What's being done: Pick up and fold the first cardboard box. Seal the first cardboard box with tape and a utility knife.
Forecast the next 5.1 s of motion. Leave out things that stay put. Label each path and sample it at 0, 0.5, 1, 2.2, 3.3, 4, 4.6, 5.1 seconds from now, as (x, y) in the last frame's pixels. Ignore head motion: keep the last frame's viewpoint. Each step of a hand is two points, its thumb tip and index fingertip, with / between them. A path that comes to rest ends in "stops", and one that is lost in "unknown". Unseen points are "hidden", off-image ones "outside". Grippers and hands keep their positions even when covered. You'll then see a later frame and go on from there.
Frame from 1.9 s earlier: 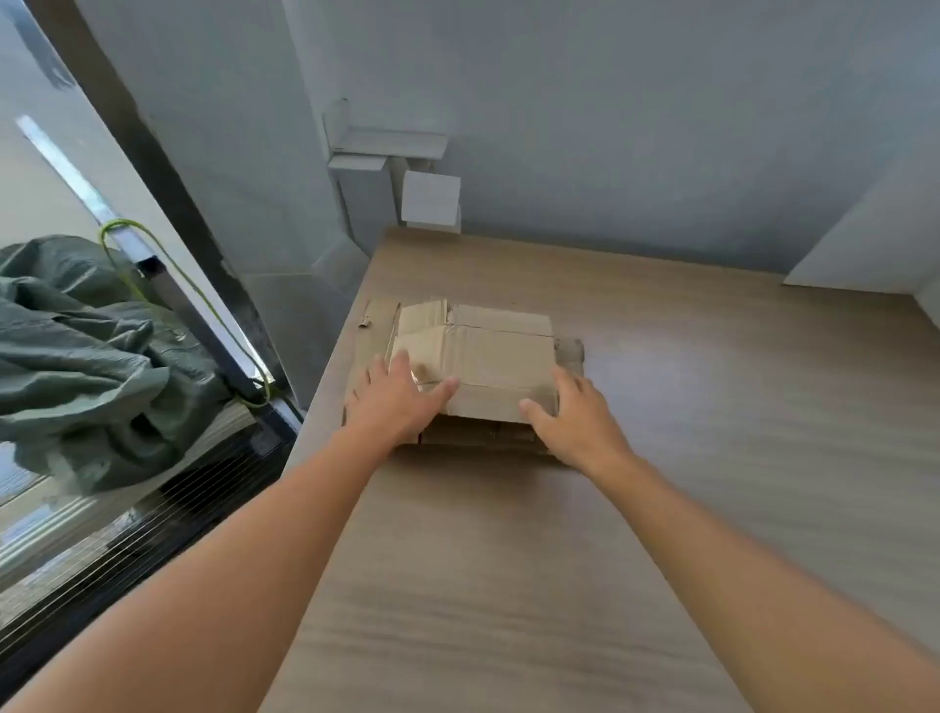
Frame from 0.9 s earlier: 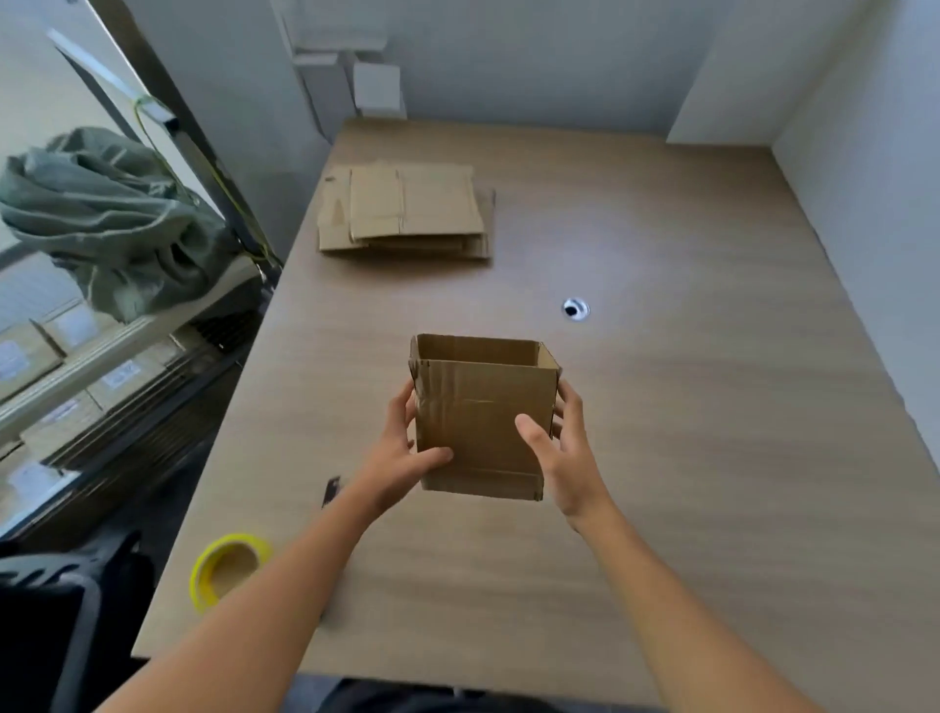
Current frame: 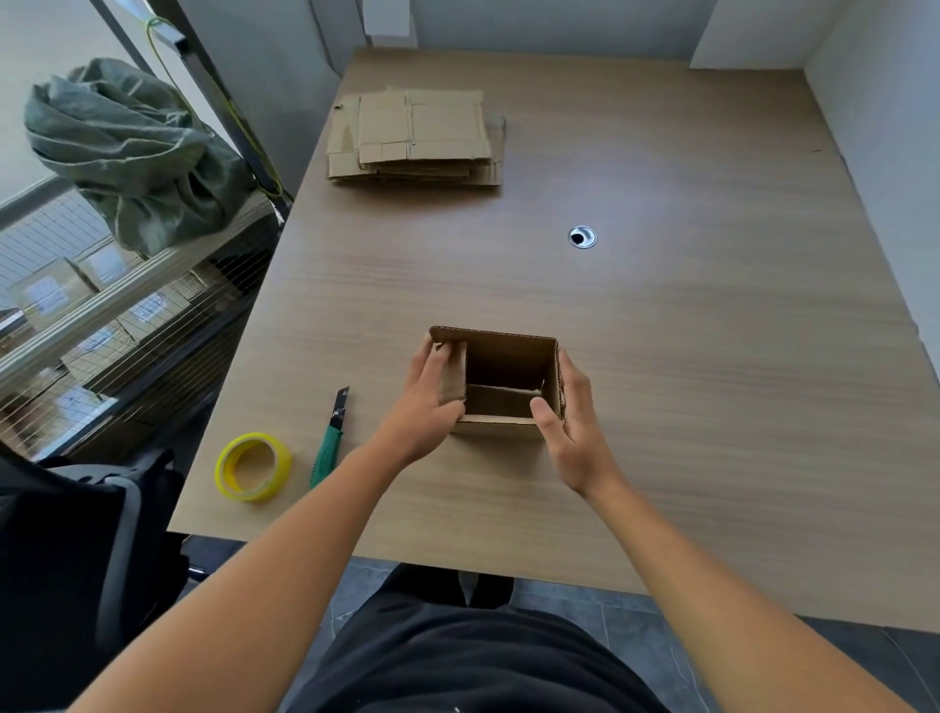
small brown cardboard box: (496, 382) (501, 377) (493, 410) (470, 453) (422, 451) (396, 442) (443, 427) (451, 428)
yellow tape roll: (253, 468) (253, 468) (253, 468) (253, 468) (253, 468) (269, 417) (407, 403) (414, 403)
left hand: (459, 405)/(453, 343) (486, 368)/(465, 327) (464, 396)/(451, 369) (439, 440)/(427, 410) (351, 436)/(340, 414) (293, 448)/(270, 387) (423, 444)/(424, 375) (445, 443)/(427, 370)
right hand: (535, 399)/(561, 350) (518, 398)/(537, 349) (519, 395)/(540, 345) (513, 451)/(525, 421) (411, 459)/(428, 412) (383, 453)/(408, 406) (447, 420)/(453, 379) (470, 413)/(467, 415)

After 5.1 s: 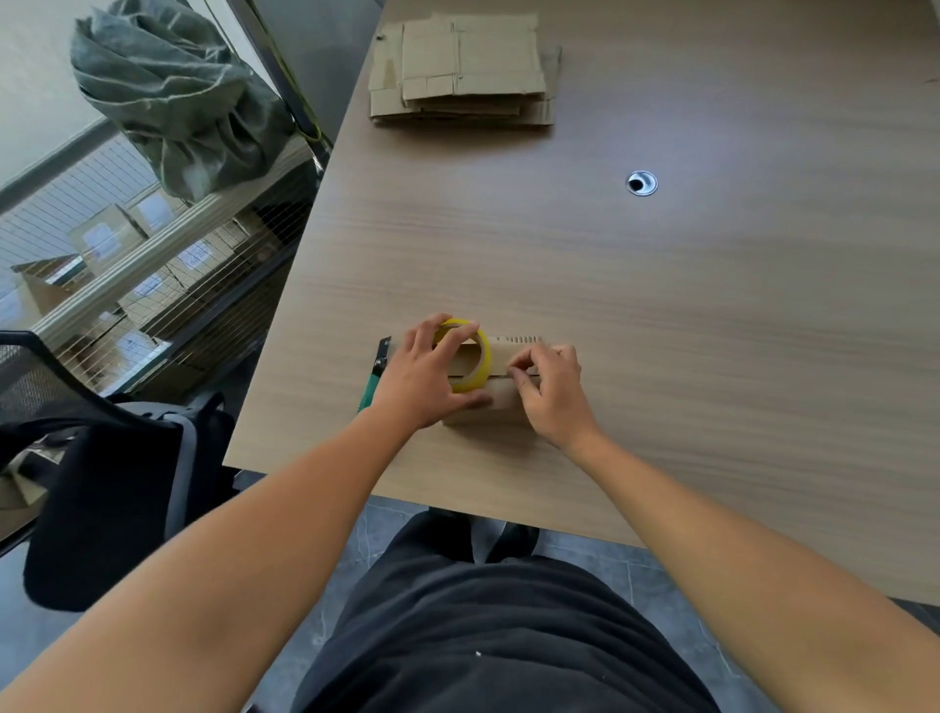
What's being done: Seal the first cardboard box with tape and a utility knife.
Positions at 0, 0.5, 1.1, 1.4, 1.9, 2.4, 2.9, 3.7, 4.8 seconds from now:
small brown cardboard box: (496, 382) (514, 383) (509, 379) (509, 381) (497, 385) (491, 382) (488, 380) (493, 374) (511, 353)
yellow tape roll: (458, 356) (483, 356) (477, 357) (479, 359) (482, 358) (456, 365) (396, 366) (395, 369) (417, 332)
green utility knife: (372, 382) (372, 382) (372, 382) (372, 382) (372, 382) (372, 382) (372, 382) (372, 382) (423, 436)
left hand: (490, 398)/(473, 323) (486, 398)/(465, 364) (484, 399)/(450, 386) (485, 401)/(452, 388) (488, 398)/(458, 380) (484, 355)/(459, 348) (441, 356)/(426, 339) (454, 366)/(455, 334) (465, 338)/(469, 314)
right hand: (516, 369)/(514, 370) (572, 376)/(571, 377) (566, 378)/(563, 375) (557, 374)/(558, 365) (531, 359)/(532, 334) (525, 357)/(529, 337) (521, 360)/(524, 345) (513, 358)/(530, 337) (416, 453)/(421, 452)

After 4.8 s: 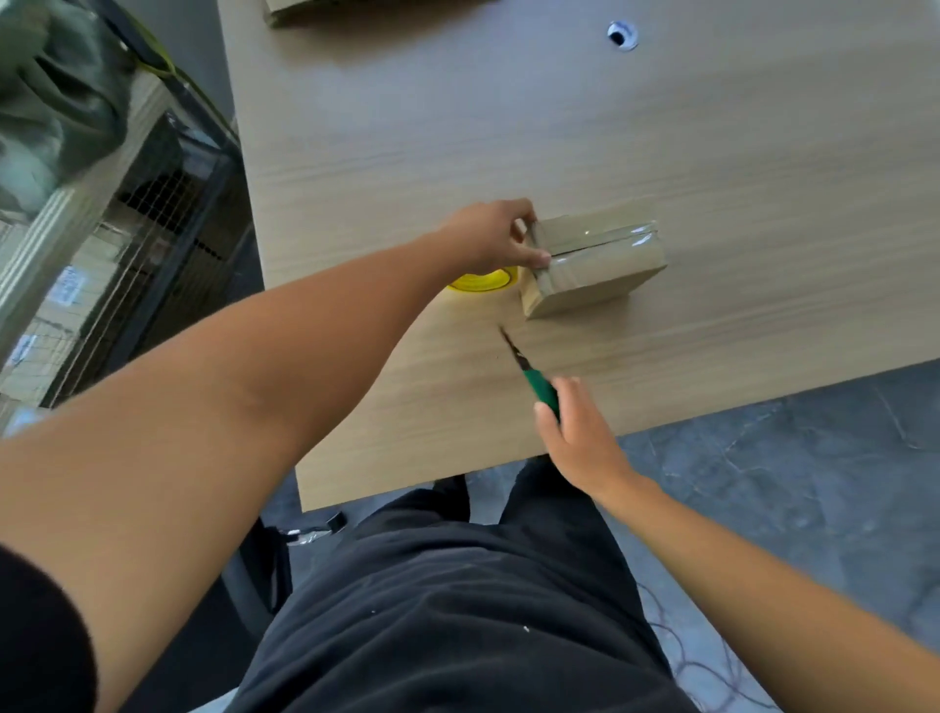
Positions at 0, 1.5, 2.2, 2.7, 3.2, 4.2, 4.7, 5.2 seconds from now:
small brown cardboard box: (592, 262) (596, 246) (572, 251) stops
yellow tape roll: (480, 273) (446, 226) (483, 345) (509, 309) (647, 250) (510, 154) (477, 195) (485, 246)
green utility knife: (538, 382) (558, 273) (584, 289) (676, 231) (817, 176) (793, 109) (663, 159) (656, 155)
left hand: (546, 261)/(528, 233) (475, 225)/(465, 231) (504, 313)/(514, 324) (529, 277)/(547, 281) (658, 223)/(703, 221) (589, 140)/(563, 148) (540, 169)/(535, 157) (537, 208)/(533, 199)
right hand: (539, 403)/(539, 399) (550, 288)/(562, 282) (558, 320)/(592, 282) (604, 285)/(623, 250) (684, 226)/(693, 239) (694, 156)/(699, 170) (613, 183)/(610, 198) (624, 178)/(633, 196)

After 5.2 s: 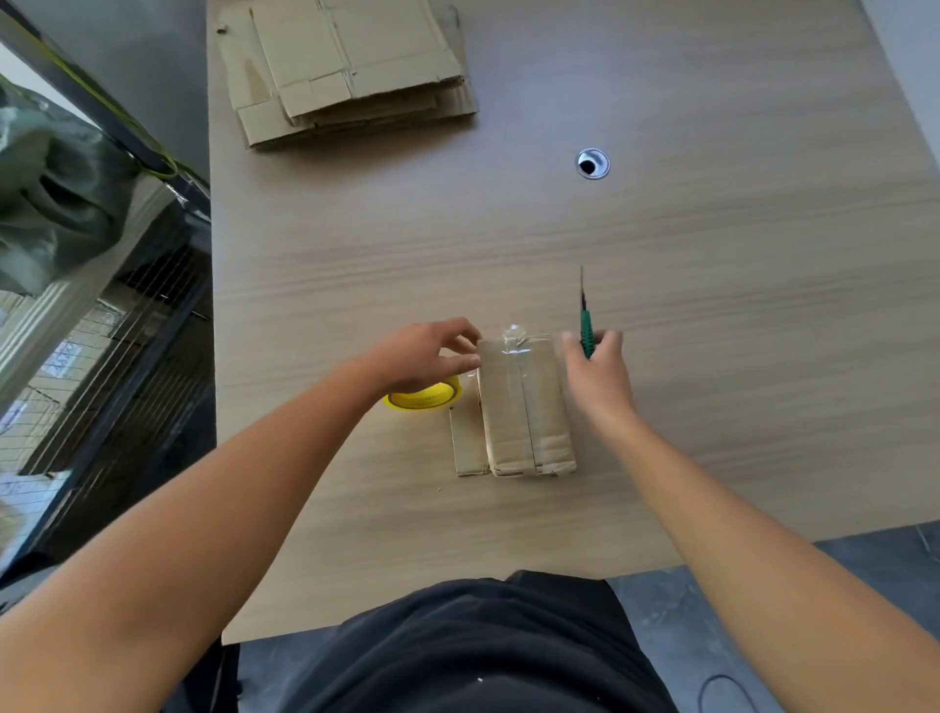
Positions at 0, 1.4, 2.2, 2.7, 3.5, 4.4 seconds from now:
small brown cardboard box: (520, 407) (509, 428) (545, 430) (545, 430) (545, 430) (525, 397)
yellow tape roll: (423, 391) (410, 429) (606, 561) (514, 575) (454, 497) (457, 485)
green utility knife: (586, 329) (519, 394) (677, 478) (752, 458) (617, 439) (533, 479)
left hand: (476, 357)/(476, 343) (437, 389)/(438, 401) (622, 527)/(627, 503) (565, 548)/(559, 513) (507, 456)/(489, 460) (477, 468)/(466, 449)
right hand: (566, 332)/(580, 344) (490, 387)/(506, 411) (634, 509)/(653, 525) (697, 464)/(704, 479) (586, 440)/(590, 449) (530, 482)/(543, 483)

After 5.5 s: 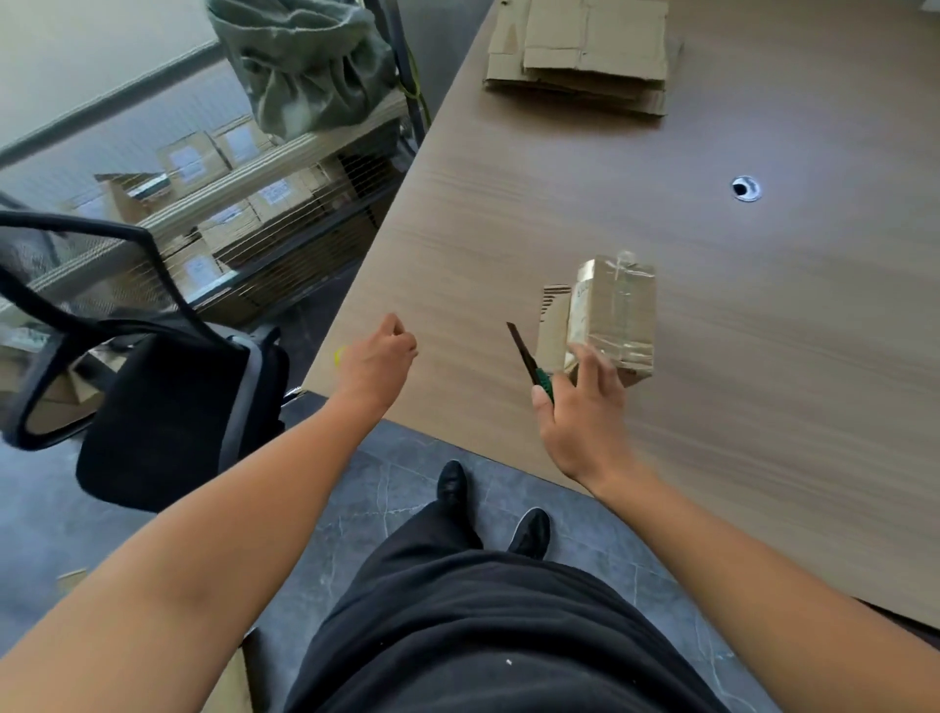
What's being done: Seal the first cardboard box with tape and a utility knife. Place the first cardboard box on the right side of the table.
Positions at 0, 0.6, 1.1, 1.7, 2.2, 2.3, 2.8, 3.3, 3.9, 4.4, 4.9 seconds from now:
small brown cardboard box: (608, 318) (615, 325) (615, 325) (615, 325) (604, 332) (599, 333) (597, 338) (627, 337) (632, 338) (627, 336) (627, 332)
yellow tape roll: (350, 357) (342, 333) (341, 336) stops
green utility knife: (538, 375) (442, 340) stops
left hand: (409, 348)/(398, 357) (366, 361)/(365, 361) (376, 358)/(375, 344) (448, 313)/(448, 280) (624, 267)/(631, 238) (628, 267)/(631, 245) (619, 270)/(617, 267) (623, 283)/(619, 272) (642, 295)/(642, 263) (617, 334)/(639, 276) (618, 297)/(605, 260)
right hand: (538, 386)/(553, 394) (440, 360)/(456, 351) (430, 356)/(448, 339) (506, 312)/(530, 289) (646, 287)/(663, 264) (644, 291)/(659, 266) (633, 301)/(640, 266) (663, 328)/(693, 309) (657, 357)/(706, 302) (658, 356)/(709, 293) (692, 304)/(689, 313)

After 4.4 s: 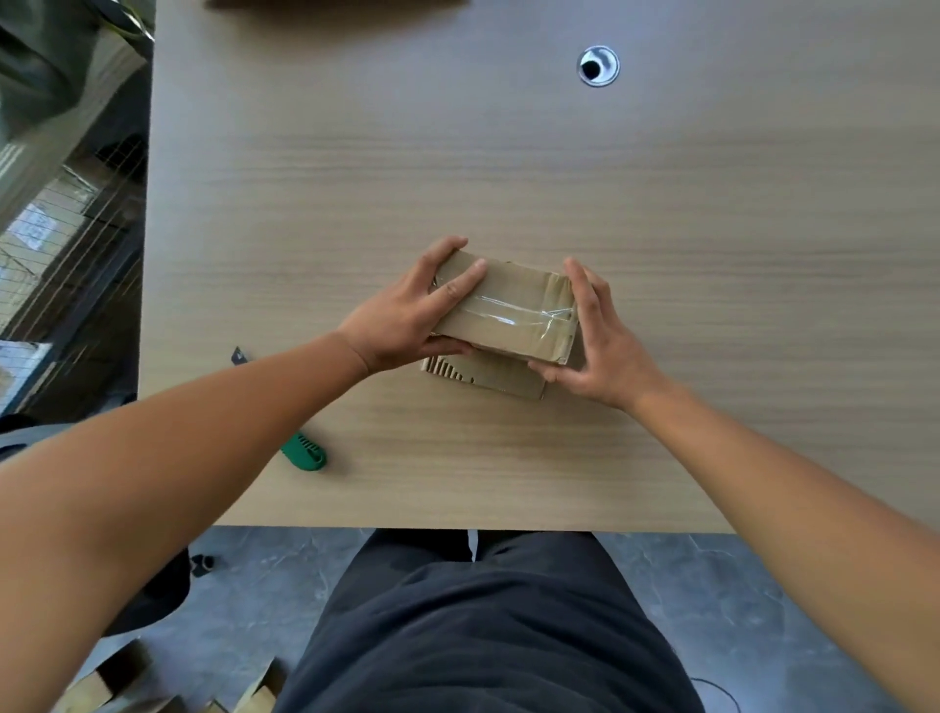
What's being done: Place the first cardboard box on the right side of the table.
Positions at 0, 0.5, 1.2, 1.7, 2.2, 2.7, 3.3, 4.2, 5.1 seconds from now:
small brown cardboard box: (502, 316) (487, 330) (439, 345) (452, 370) (470, 377) (463, 368) (460, 339) outside outside
left hand: (474, 347)/(480, 262) (453, 313)/(429, 256) (381, 307)/(369, 323) (397, 383)/(383, 335) (405, 371)/(435, 316) (429, 370)/(405, 298) (459, 384)/(426, 355) outside outside
right hand: (528, 363)/(571, 258) (543, 301)/(552, 297) (484, 365)/(528, 345) (470, 373)/(549, 358) (553, 406)/(580, 383) (517, 395)/(554, 316) (527, 374)/(561, 317) outside outside

